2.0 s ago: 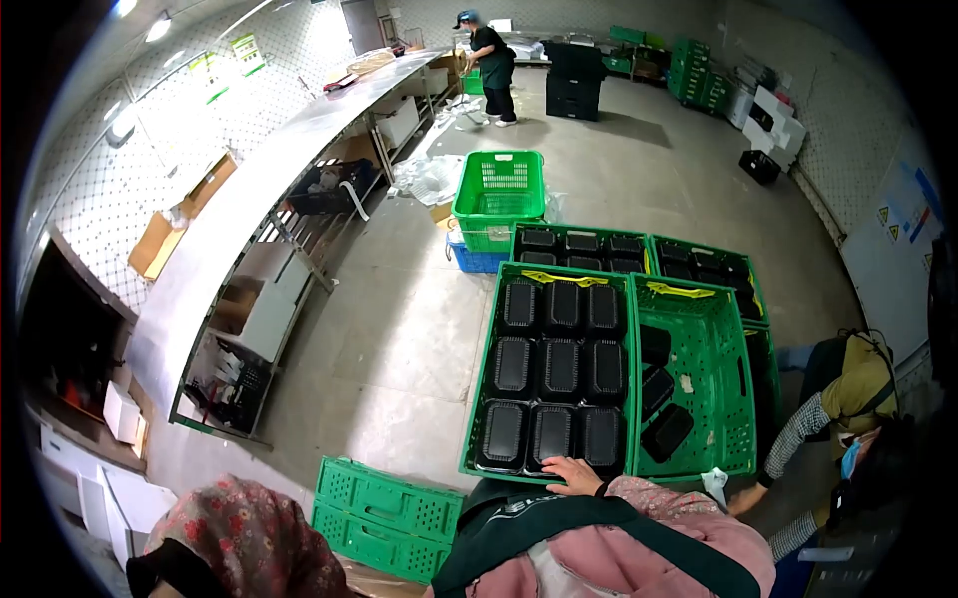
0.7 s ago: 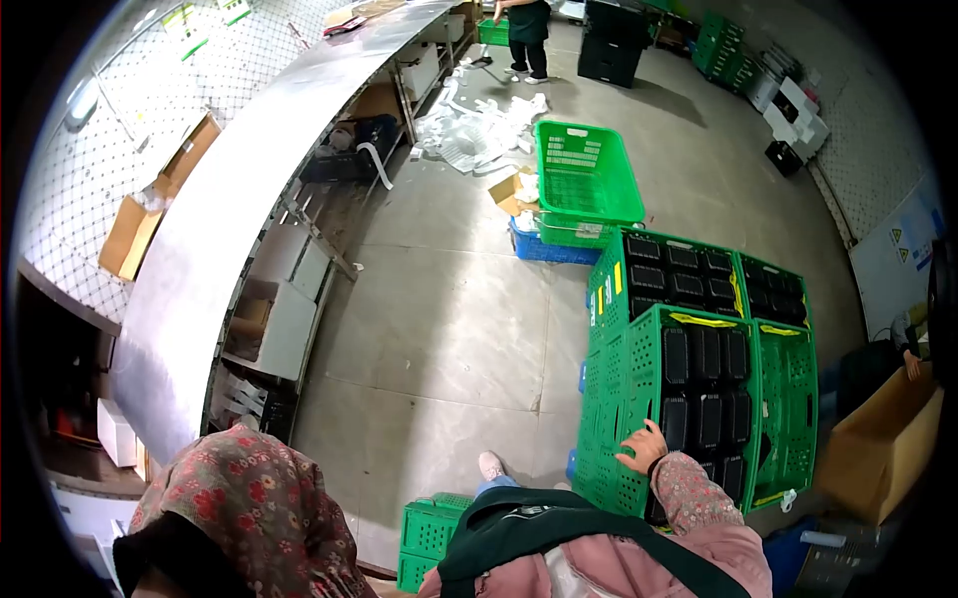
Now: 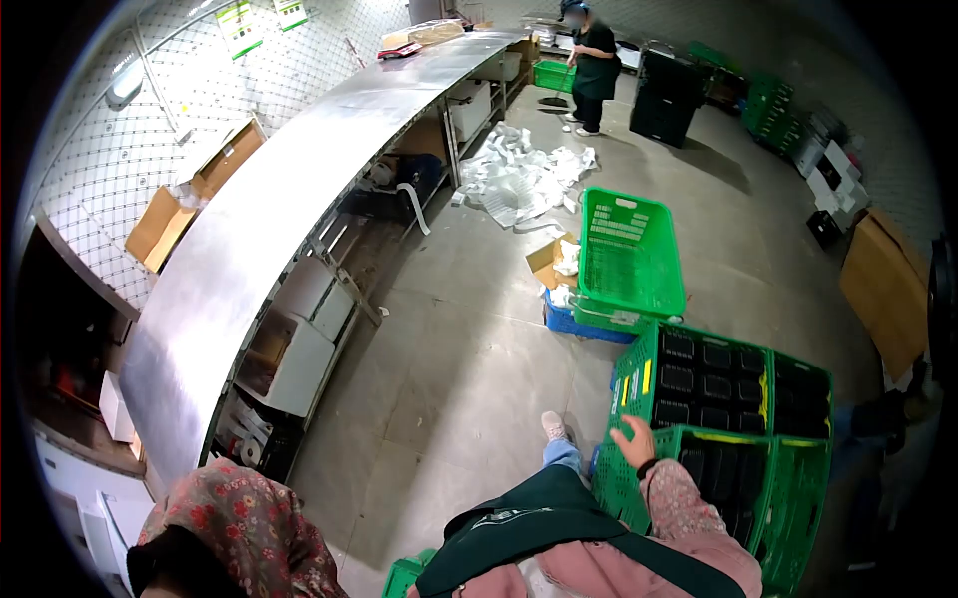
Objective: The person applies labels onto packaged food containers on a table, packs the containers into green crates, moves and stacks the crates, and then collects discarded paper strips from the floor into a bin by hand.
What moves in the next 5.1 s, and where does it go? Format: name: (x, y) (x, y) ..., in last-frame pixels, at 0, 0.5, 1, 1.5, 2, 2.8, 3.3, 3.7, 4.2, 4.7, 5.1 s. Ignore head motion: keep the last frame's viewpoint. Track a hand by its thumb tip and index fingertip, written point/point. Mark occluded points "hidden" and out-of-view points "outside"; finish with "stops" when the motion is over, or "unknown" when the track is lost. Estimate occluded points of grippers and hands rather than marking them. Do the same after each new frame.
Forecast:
green plastic shopping basket: (629, 260) (623, 255) (627, 247) (578, 233) (370, 527) outside outside (446, 593) outside (542, 558) (542, 558)
right hand: (615, 433)/(626, 418) (632, 299)/(621, 314) (641, 242)/(639, 248) (565, 161)/(553, 157) (398, 527)/(409, 526) outside (372, 592)/(363, 583) (400, 550)/(387, 528) outside (427, 517)/(425, 509) (498, 457)/(498, 450)

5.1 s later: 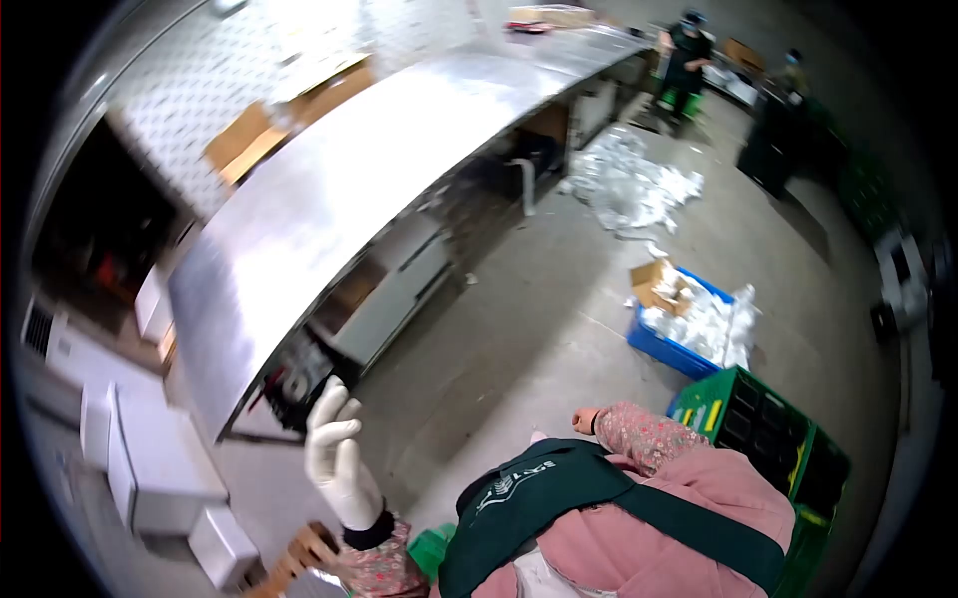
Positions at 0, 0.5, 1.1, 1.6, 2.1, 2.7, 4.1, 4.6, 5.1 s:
brown cardboard piece: (657, 284) (657, 284) (657, 284) (657, 284) (675, 287) (702, 310) stops
bunch of white paper strips: (629, 182) (629, 182) (629, 182) (629, 182) (629, 182) (629, 182) (626, 169) (645, 127) (606, 112)
left hand: (353, 440)/(357, 432) (755, 160)/(734, 168) (610, 25)/(611, 37) (609, 174)/(606, 179) (583, 200)/(580, 204) (600, 163)/(597, 166) (635, 191)/(634, 193) (639, 117)/(641, 122) (604, 95)/(601, 97)
right hand: (572, 429)/(572, 424) (639, 400)/(640, 400) (643, 316)/(642, 318) (645, 286)/(641, 295) (658, 294)/(659, 300) (653, 260)/(656, 266) (631, 188)/(630, 188) (675, 138)/(677, 139) (640, 132)/(637, 133)

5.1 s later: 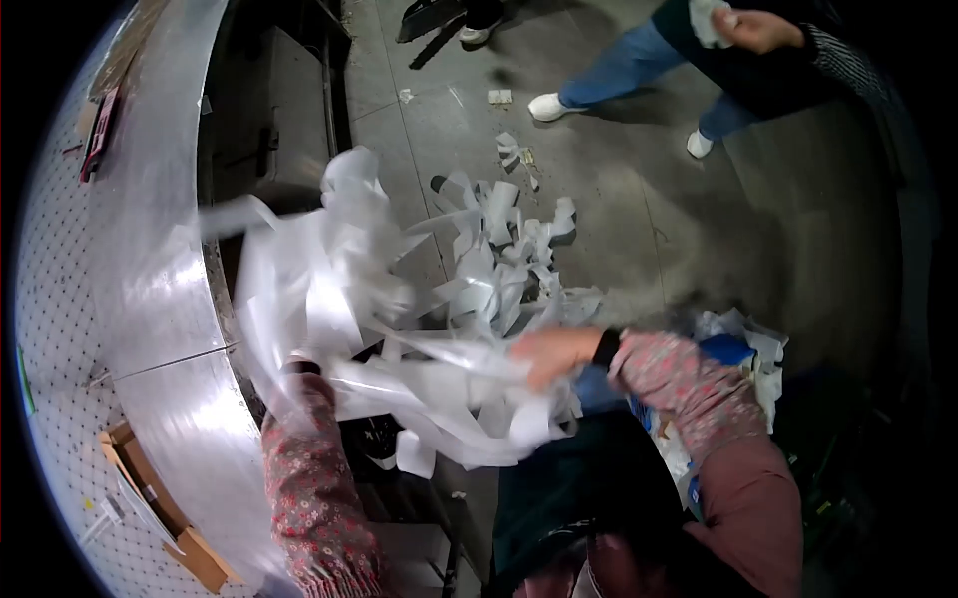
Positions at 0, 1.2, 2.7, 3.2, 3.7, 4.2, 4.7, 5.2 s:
bunch of white paper strips: (367, 321) (485, 325) (484, 299) (470, 312) (466, 310) (481, 295) (627, 275) (788, 352)
left hand: (308, 291)/(308, 279) (495, 346)/(491, 338) (489, 329)/(489, 327) (475, 340)/(474, 342) (474, 340)/(474, 341) (481, 333)/(488, 329) (603, 308)/(604, 305) (795, 393)/(788, 392)
right hand: (521, 363)/(508, 346) (508, 310)/(496, 315) (511, 321)/(506, 321) (527, 255)/(520, 246) (479, 253)/(473, 250) (503, 323)/(504, 307) (642, 369)/(654, 347) (763, 444)/(770, 439)

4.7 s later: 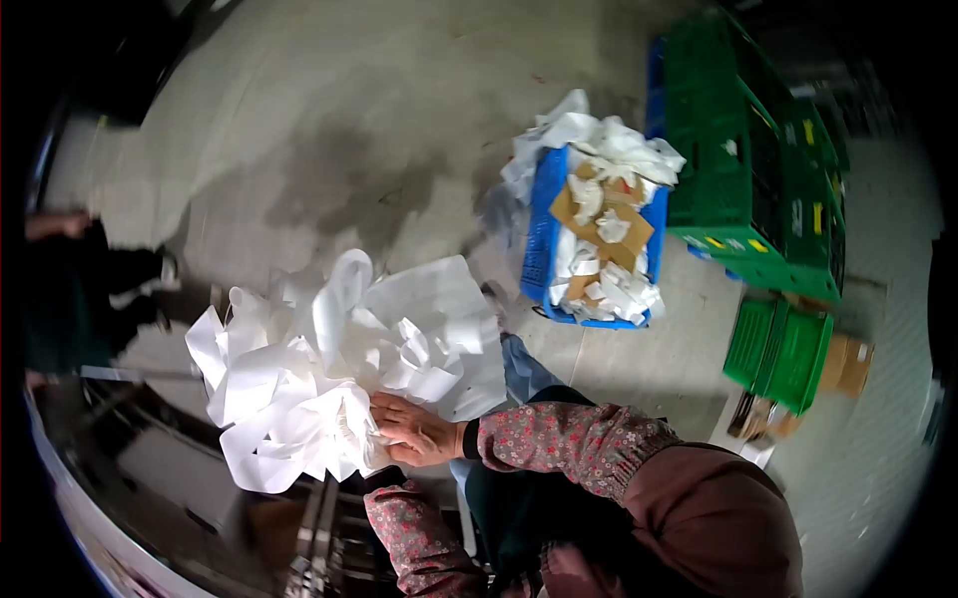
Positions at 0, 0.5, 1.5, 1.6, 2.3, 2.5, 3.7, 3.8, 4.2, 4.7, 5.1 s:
bunch of white paper strips: (314, 381) (561, 148) (602, 194) (592, 192) (644, 193) (641, 199) (577, 217) (580, 184) (620, 183) (601, 228) (556, 231)
left hand: (344, 411)/(354, 392) (605, 175)/(604, 175) (611, 237)/(609, 236) (607, 233)/(606, 232) (656, 245)/(654, 235) (643, 269)/(636, 263) (471, 161)/(467, 174) (458, 155)/(458, 174) (559, 105)/(557, 123) (617, 236)/(624, 225) (571, 247)/(567, 244)
right hand: (392, 444)/(368, 427) (657, 254)/(659, 235) (622, 227)/(623, 225) (612, 223)/(611, 223) (654, 243)/(651, 240) (673, 276)/(666, 276) (470, 175)/(470, 176) (477, 152)/(479, 142) (669, 272)/(666, 272) (611, 286)/(626, 295) (568, 284)/(567, 283)

